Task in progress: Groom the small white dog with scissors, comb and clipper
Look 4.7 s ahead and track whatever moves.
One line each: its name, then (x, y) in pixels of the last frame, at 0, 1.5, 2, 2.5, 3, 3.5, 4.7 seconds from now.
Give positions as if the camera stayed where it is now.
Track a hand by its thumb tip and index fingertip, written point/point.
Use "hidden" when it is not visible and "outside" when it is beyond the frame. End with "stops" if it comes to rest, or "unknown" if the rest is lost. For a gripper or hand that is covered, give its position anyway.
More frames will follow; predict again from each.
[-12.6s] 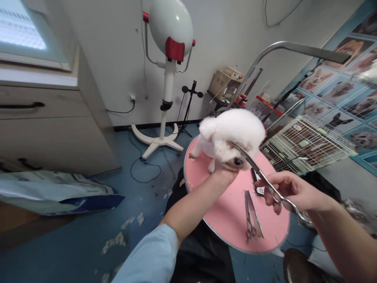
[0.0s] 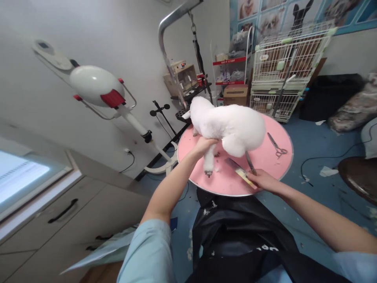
small white dog: (225, 127) hidden (189, 133) (195, 141) (193, 118) (189, 115) (194, 111)
long curved silver scissors: (250, 164) (253, 131) stops
metal grooming comb: (240, 172) (254, 126) stops
black and white electric clipper: hidden (243, 134) (239, 145) (243, 159) (219, 135) (213, 143) (205, 160)
right hand: (240, 174)/(243, 181) (240, 135)/(245, 135) (240, 152)/(242, 146) (240, 147)/(236, 158) (208, 145)/(211, 135) (202, 147)/(205, 137) (202, 165)/(200, 157)

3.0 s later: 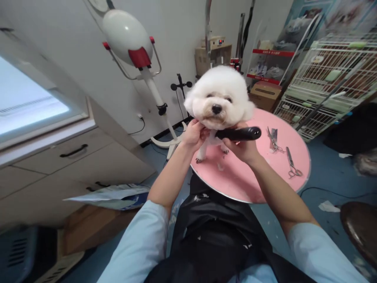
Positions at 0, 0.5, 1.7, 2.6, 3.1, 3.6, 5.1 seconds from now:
small white dog: (218, 106) (215, 101) (222, 99) (222, 103) (223, 99) (223, 102) (222, 99)
black and white electric clipper: (239, 134) (229, 141) (212, 153) (219, 165) (229, 156) (230, 154) (253, 121)
left hand: (213, 118)/(202, 125) (213, 113)/(203, 116) (223, 109)/(217, 114) (216, 108)/(209, 113) (215, 107)/(208, 113) (213, 106)/(206, 113) (215, 104)/(208, 109)
right hand: (223, 141)/(229, 131) (216, 140)/(222, 131) (208, 157)/(208, 149) (218, 163)/(210, 157) (225, 159)/(219, 155) (232, 155)/(223, 154) (241, 129)/(242, 121)

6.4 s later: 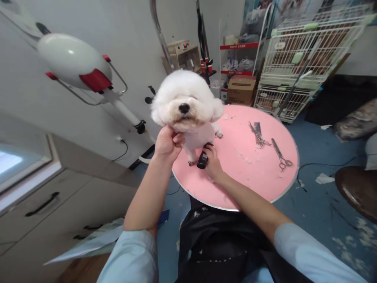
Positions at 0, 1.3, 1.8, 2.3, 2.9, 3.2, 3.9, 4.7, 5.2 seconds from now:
small white dog: (188, 110) (184, 121) (176, 130) (170, 137) (168, 137) (165, 136) (161, 133) (164, 134) (169, 138)
black and white electric clipper: (204, 156) (243, 153) (213, 118) (208, 126) (215, 132) (209, 152) (210, 135) (205, 149) (198, 159)
left hand: (179, 117)/(175, 127) (214, 148)/(212, 151) (217, 162)/(213, 166) (214, 170)/(211, 174) (204, 181)/(203, 186) (198, 185)/(195, 194) (181, 196)/(179, 205) (168, 208)/(165, 214) (172, 209)/(168, 213)
right hand: (199, 160)/(200, 150) (238, 149)/(241, 150) (208, 123)/(209, 118) (203, 128)/(205, 125) (210, 134)/(213, 137) (205, 151)/(207, 152) (198, 140)/(201, 139) (201, 143)/(202, 149) (197, 148)/(199, 156)

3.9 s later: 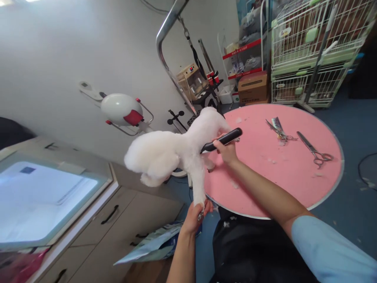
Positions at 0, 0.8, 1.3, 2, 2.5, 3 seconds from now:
small white dog: (180, 148) (182, 148) (186, 151) (181, 156) (182, 155) (179, 155)
black and white electric clipper: (222, 141) (221, 154) (217, 166) (209, 165) (211, 172) (207, 194)
left hand: (204, 203)/(205, 211) (194, 214)/(193, 220) (197, 214)/(196, 219) (187, 218)/(188, 224) (182, 223)/(183, 230) (181, 224)/(183, 232)
right hand: (212, 147)/(214, 146) (216, 150)/(219, 155) (214, 155)/(217, 163) (205, 161)/(208, 166) (202, 173)/(207, 169) (195, 193)/(194, 185)

